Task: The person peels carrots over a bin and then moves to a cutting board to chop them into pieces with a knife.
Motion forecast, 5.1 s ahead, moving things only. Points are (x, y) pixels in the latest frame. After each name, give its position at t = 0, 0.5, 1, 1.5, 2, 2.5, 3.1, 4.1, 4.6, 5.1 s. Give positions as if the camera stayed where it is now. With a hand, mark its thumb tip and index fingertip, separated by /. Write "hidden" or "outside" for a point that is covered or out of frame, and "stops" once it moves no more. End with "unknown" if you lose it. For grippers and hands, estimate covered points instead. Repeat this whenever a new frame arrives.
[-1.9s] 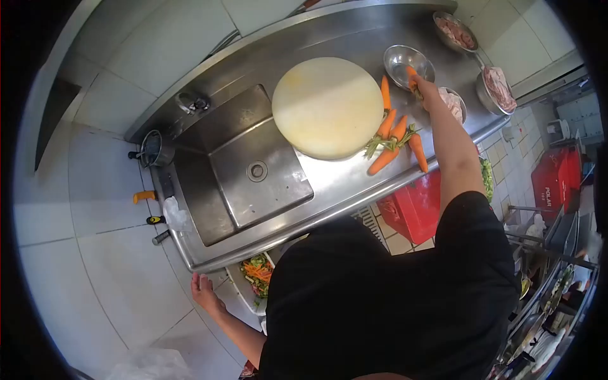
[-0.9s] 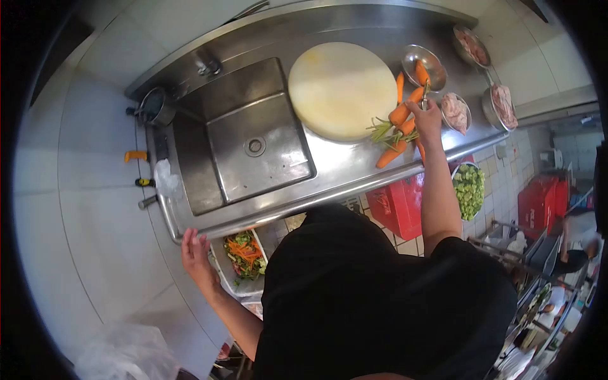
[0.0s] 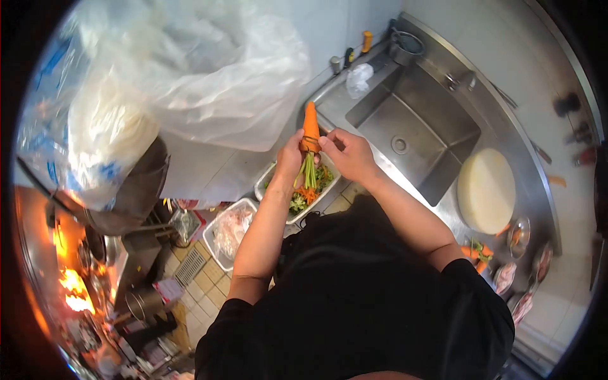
carrot with long green stalks: (311, 129) (276, 154) (267, 169) (255, 175) (263, 171) (254, 165) (254, 170) (261, 177) (261, 178) (254, 164)
metal vegetable peeler: (313, 141) (278, 157) (267, 171) (265, 165) (264, 160) (259, 180) (267, 172) hidden hidden (256, 181)
left hand: (301, 132)/(316, 137) (263, 153)/(285, 159) (259, 174)/(277, 174) (243, 179)/(261, 170) (251, 173)/(272, 178) (239, 171)/(262, 171) (238, 175)/(258, 163) (245, 178)/(261, 166) (248, 181)/(260, 167) (243, 169)/(256, 163)
right hand: (325, 140)/(331, 147) (290, 152)/(301, 150) (276, 167)/(290, 167) (274, 146)/(288, 149) (273, 156)/(286, 156) (268, 175)/(279, 169) (268, 157)/(282, 158) (273, 125)/(281, 125) (273, 135)/(283, 134) (266, 175)/(277, 169)

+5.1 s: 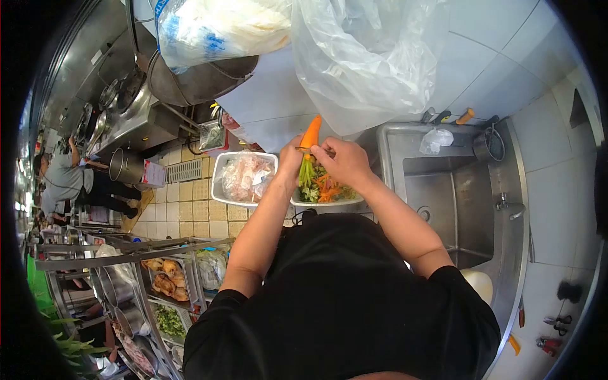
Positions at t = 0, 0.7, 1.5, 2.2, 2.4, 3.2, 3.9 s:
metal vegetable peeler: (305, 149) (308, 149) (311, 148) (308, 148) (321, 132) (314, 137) (306, 143)
right hand: (316, 151)/(328, 154) (344, 126)/(349, 132) (323, 148)/(334, 153) (321, 149)/(329, 153) (331, 134)/(337, 141) (326, 138)/(333, 144) (319, 144)/(328, 150)

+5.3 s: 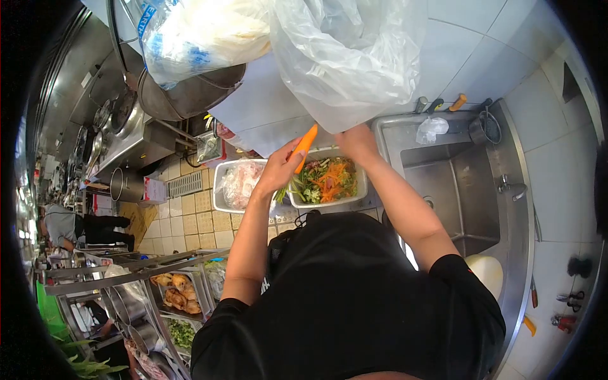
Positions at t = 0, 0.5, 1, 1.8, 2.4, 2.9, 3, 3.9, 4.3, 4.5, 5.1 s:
carrot with long green stalks: (304, 147) (297, 137) (304, 148) (302, 150) (295, 135) (291, 139) (291, 138) (291, 152) (290, 144) (295, 134) (431, 213)
metal vegetable peeler: hidden (297, 157) hidden hidden (293, 156) (292, 144) (288, 150) (310, 124) (322, 118) (339, 147) (427, 290)
left hand: (303, 151)/(304, 138) (288, 138)/(301, 137) (296, 143)/(311, 136) (294, 141)/(311, 140) (286, 132)/(303, 132) (283, 136)/(297, 137) (284, 135)/(297, 136) (287, 147)/(297, 140) (288, 149)/(294, 140) (293, 135)/(298, 132) (408, 210)/(418, 188)
right hand: (331, 126)/(337, 130) (310, 154)/(321, 160) (339, 115)/(347, 120) (330, 114)/(337, 111) (306, 151)/(318, 153) (305, 143)/(314, 144) (301, 148)/(312, 151) (320, 125)/(330, 123) (331, 126)/(338, 124) (325, 142)/(334, 148) (429, 239)/(427, 233)

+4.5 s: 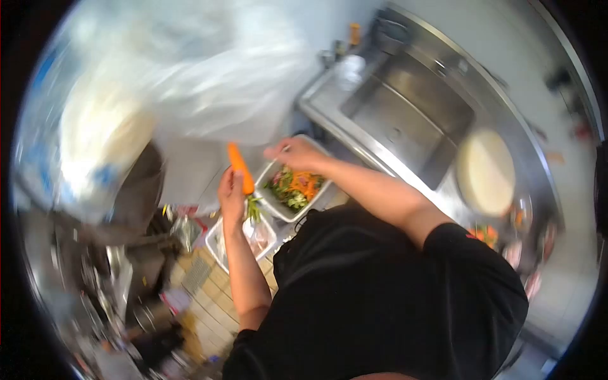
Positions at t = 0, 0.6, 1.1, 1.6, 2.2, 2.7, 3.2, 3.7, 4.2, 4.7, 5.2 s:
carrot with long green stalks: (240, 168) (403, 139) (509, 214) (508, 204) (508, 204) (508, 204) (508, 204) hidden hidden hidden hidden
thick carrot with leafy top: (490, 233) (490, 233) (490, 233) (500, 211) (513, 173) (330, 107) (265, 147) (233, 176) (252, 171) (260, 173) (266, 178)
metal vegetable peeler: (284, 149) (450, 202) (514, 228) (492, 221) (519, 182) (362, 118) (291, 143) (288, 142) (267, 181) (263, 155) (263, 158)
left hand: (239, 171)/(242, 165) (382, 154)/(376, 129) (398, 137)/(387, 123) (402, 138)/(393, 127) (433, 150)/(428, 139) (334, 97)/(334, 103) (277, 140)/(261, 140) (228, 171)/(232, 170) (243, 175)/(252, 160) (250, 171)/(263, 161) (254, 176)/(267, 170)
right hand: (269, 155)/(281, 154) (418, 163)/(412, 158) (513, 220)/(510, 222) (490, 226)/(498, 237) (515, 186)/(508, 174) (359, 131)/(350, 145) (286, 153)/(290, 166) (283, 147)/(292, 142) (276, 172)/(288, 167) (274, 153)/(283, 152) (270, 153)/(286, 151)

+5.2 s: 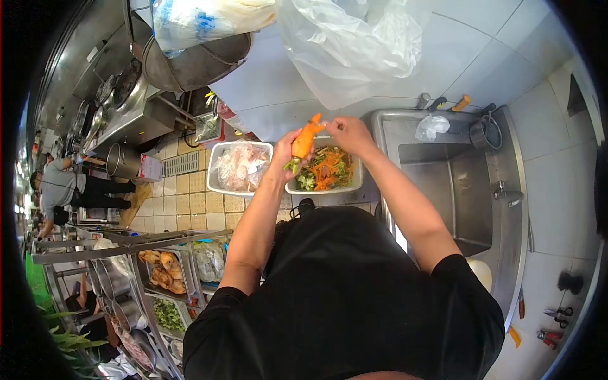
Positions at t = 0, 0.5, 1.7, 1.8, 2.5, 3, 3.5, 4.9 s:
thick carrot with leafy top: (305, 139) (298, 128) (298, 133) (297, 130) (293, 125) (296, 134) (296, 136) (299, 131)
metal vegetable peeler: (317, 123) (296, 141) (319, 104) (321, 101) (308, 124) (316, 109) (316, 110) (327, 104)
left hand: (299, 129)/(311, 135) (291, 124)/(307, 125) (293, 121)/(307, 131) (292, 117)/(305, 127) (285, 117)/(302, 120) (291, 119)/(309, 123) (292, 122)/(307, 133) (293, 119)/(306, 125)
right hand: (325, 124)/(337, 135) (308, 142)/(319, 146) (334, 105)/(341, 110) (332, 105)/(339, 110) (318, 121)/(327, 127) (324, 113)/(332, 120) (326, 111)/(334, 118) (335, 106)/(343, 116)

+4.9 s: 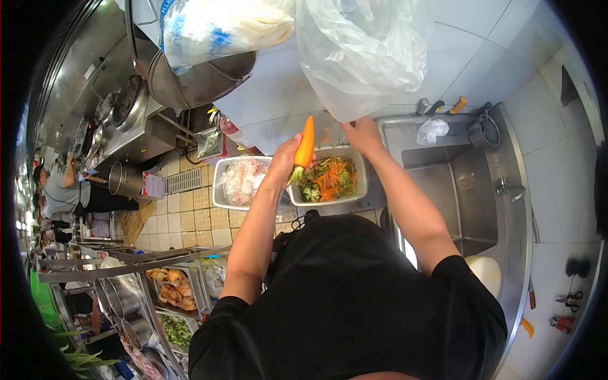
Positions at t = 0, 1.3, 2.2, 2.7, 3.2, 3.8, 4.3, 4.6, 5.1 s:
thick carrot with leafy top: (306, 144) (298, 149) (301, 152) (291, 145) (302, 143) (297, 137) (297, 148) (298, 141) (305, 144)
metal vegetable peeler: (332, 116) (313, 132) (316, 129) (332, 116) (307, 137) (294, 150) (319, 117) (314, 123) (316, 125)
left hand: (300, 133)/(313, 138) (291, 139)/(310, 140) (293, 138)/(311, 146) (282, 134)/(301, 136) (292, 132)/(308, 138) (287, 129)/(304, 135) (288, 135)/(306, 134) (285, 131)/(304, 133) (295, 133)/(311, 141)
right hand: (339, 117)/(347, 127) (322, 134)/(335, 142) (324, 131)/(341, 141) (343, 121)/(351, 133) (315, 140)/(329, 150) (306, 150)/(321, 155) (330, 115)/(338, 116) (325, 127)/(334, 134) (326, 127)/(339, 135)

